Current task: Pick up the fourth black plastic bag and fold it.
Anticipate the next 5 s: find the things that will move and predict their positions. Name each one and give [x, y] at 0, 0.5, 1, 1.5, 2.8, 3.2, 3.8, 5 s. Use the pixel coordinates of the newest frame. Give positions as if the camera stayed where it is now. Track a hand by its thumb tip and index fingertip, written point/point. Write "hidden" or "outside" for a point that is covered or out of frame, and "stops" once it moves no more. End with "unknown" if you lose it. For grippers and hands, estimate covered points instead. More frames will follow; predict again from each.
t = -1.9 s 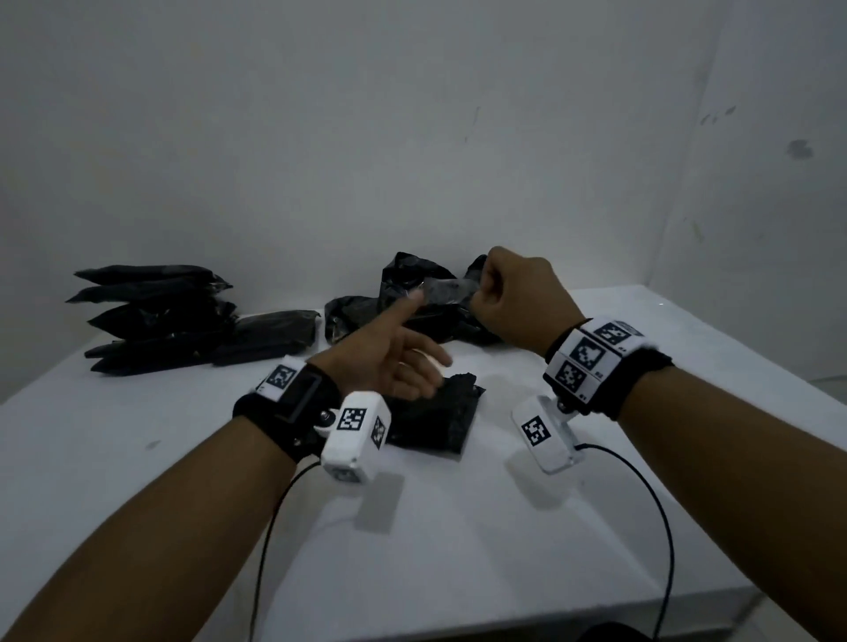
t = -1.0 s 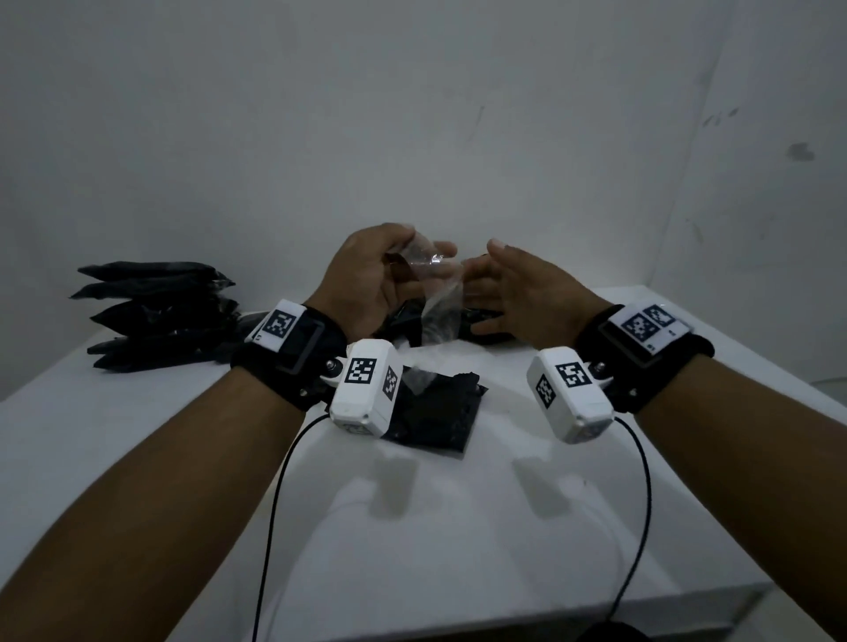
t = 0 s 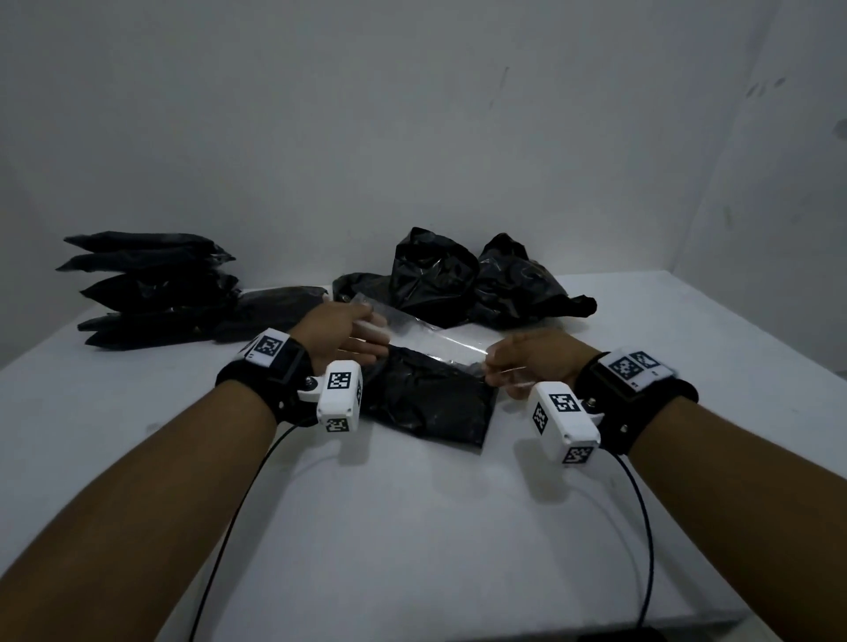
folded black plastic bag: [429, 397] [429, 397] [429, 397] [429, 397] [447, 327] [456, 317] [456, 315] [472, 322]
clear tape strip: [426, 338] [431, 339] [438, 337] [439, 358] [450, 285] [457, 276] [455, 273] [466, 285]
left hand: [369, 305]/[383, 326] [367, 317]/[381, 333] [365, 319]/[380, 337] [369, 331]/[377, 351] [392, 277]/[404, 280] [392, 271]/[395, 272] [399, 270]/[396, 269] [388, 273]/[390, 274]
right hand: [491, 362]/[490, 370] [494, 358]/[498, 350] [506, 350]/[515, 349] [508, 374]/[514, 377] [508, 295]/[497, 304] [520, 273]/[495, 285] [517, 272]/[529, 255] [528, 292]/[541, 280]

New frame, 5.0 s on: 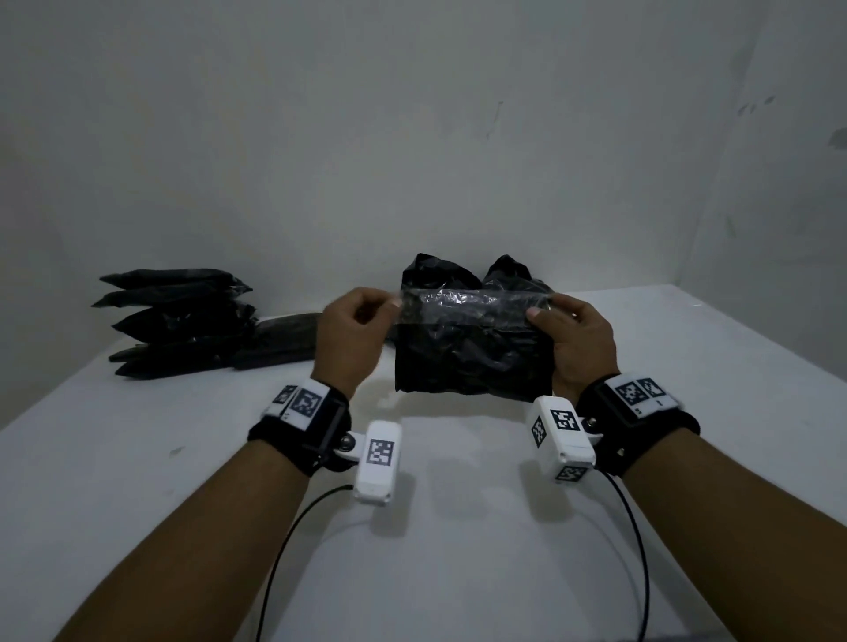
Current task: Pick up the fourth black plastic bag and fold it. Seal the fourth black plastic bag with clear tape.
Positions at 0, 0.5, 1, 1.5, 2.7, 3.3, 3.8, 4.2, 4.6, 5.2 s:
folded black plastic bag: [474, 344] [465, 344] [469, 356] [461, 359] [278, 325] stops
clear tape strip: [468, 308] [465, 308] [464, 320] [455, 325] hidden hidden hidden hidden hidden hidden
black plastic bag: [438, 273] [438, 273] [438, 273] [438, 273] [438, 273] [427, 302] [432, 301] [450, 282] [459, 335] [442, 316]
left hand: [394, 301]/[396, 301] [411, 297]/[424, 307] [430, 300]/[439, 320] [394, 296]/[424, 318] [270, 420]/[219, 378] [282, 417]/[234, 376] [360, 410]/[320, 371] [375, 327]/[364, 308] [447, 337]/[437, 295] [411, 301]/[405, 288]
right hand: [528, 313]/[541, 301] [518, 292]/[514, 301] [494, 299]/[492, 315] [505, 296]/[495, 336] [314, 308]/[330, 304] [412, 276]/[425, 293] [448, 297]/[447, 308] [482, 260]/[476, 263] [478, 264]/[462, 274] [466, 284]/[471, 301]

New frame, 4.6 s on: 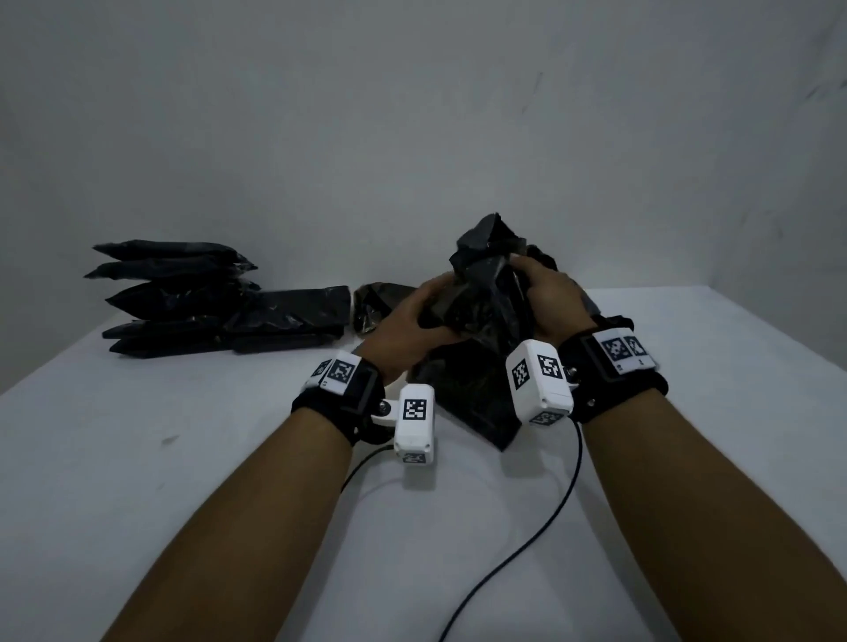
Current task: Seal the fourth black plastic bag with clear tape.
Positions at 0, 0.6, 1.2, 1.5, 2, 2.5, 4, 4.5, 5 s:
black plastic bag: [479, 331] [460, 309] [471, 309] [470, 309] [460, 313] [469, 309] [443, 303] [466, 278] [469, 315]
left hand: [467, 334]/[458, 285] [429, 291]/[423, 275] [403, 274]/[408, 280] [393, 270]/[402, 282] [418, 252]/[425, 257] [453, 353]/[446, 322] [452, 177]/[448, 193] [376, 198]/[353, 197] [421, 313]/[432, 312]
right hand: [507, 254]/[488, 264] [491, 275]/[496, 295] [520, 251]/[509, 268] [534, 242]/[539, 257] [471, 185]/[478, 163] [433, 182]/[454, 189] [479, 340]/[492, 332] [506, 327]/[500, 313] [519, 291]/[510, 289]

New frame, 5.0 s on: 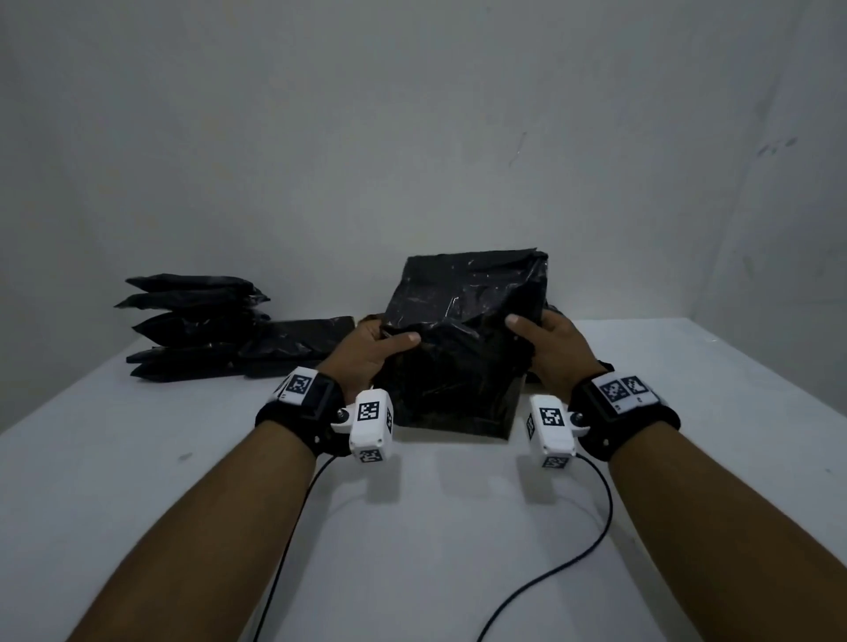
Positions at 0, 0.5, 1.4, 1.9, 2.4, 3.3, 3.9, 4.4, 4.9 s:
black plastic bag: [462, 342] [454, 344] [455, 382] [450, 403] [451, 401] [450, 394] [480, 372] [534, 350] [565, 362]
left hand: [418, 339]/[428, 338] [417, 342]/[422, 330] [403, 351]/[408, 342] [397, 355]/[391, 376] [393, 382]/[392, 382] [423, 388]/[421, 364] [459, 391]/[487, 325] [524, 364]/[529, 295] [558, 376]/[566, 304]
right hand: [505, 319]/[497, 318] [499, 329]/[493, 313] [511, 322]/[506, 332] [501, 385]/[499, 363] [501, 383]/[511, 379] [489, 356]/[483, 358] [519, 296]/[517, 313] [542, 392]/[532, 340] [581, 396]/[571, 346]

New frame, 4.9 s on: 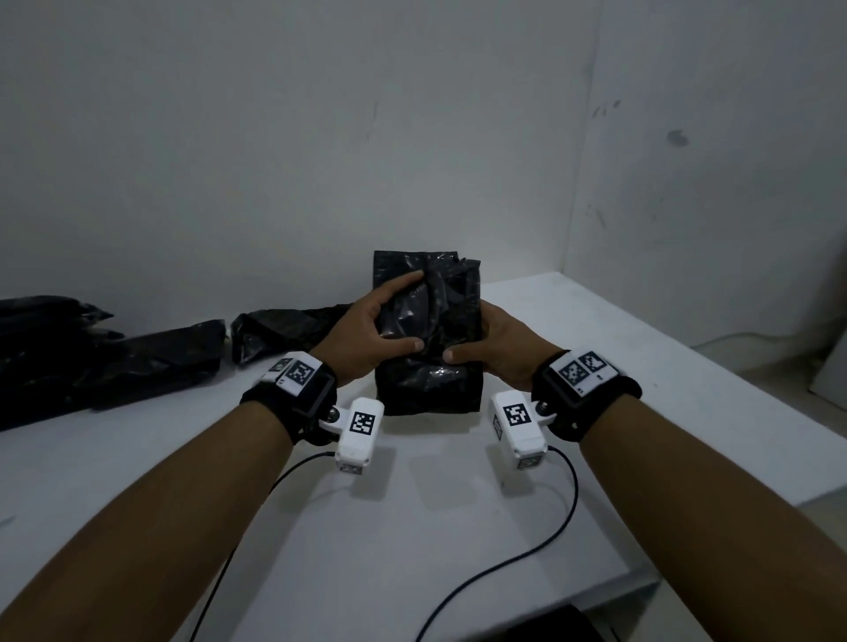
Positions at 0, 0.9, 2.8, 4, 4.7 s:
black plastic bag: [427, 332] [594, 337] [613, 338] [607, 337] [590, 334]
left hand: [423, 347]/[421, 275] [574, 348]/[575, 289] [591, 351]/[589, 302] [588, 351]/[586, 298] [573, 348]/[569, 294]
right hand: [444, 363]/[435, 316] [749, 351]/[749, 369] [669, 317]/[667, 311] [681, 297]/[691, 288] [687, 282]/[710, 278]

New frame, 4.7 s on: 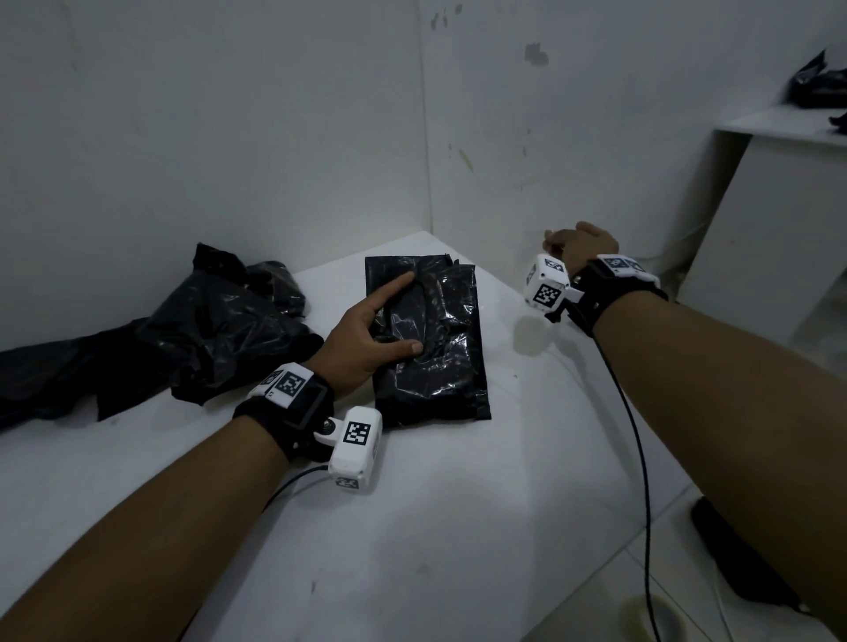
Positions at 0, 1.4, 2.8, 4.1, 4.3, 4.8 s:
black plastic bag: [427, 339] [153, 503] [113, 570] stops
clear tape strip: hidden [257, 212] [162, 396] [214, 456] [221, 450] [235, 470]
left hand: [419, 350]/[410, 279] [201, 463]/[184, 375] [125, 357]/[144, 376] [197, 377]/[194, 391] [203, 371]/[208, 379] [222, 399]/[218, 392]
right hand: [549, 239]/[573, 230] [275, 250]/[329, 144] [148, 425]/[152, 321] [226, 535]/[243, 497] [229, 527]/[258, 482] [233, 541]/[262, 489]

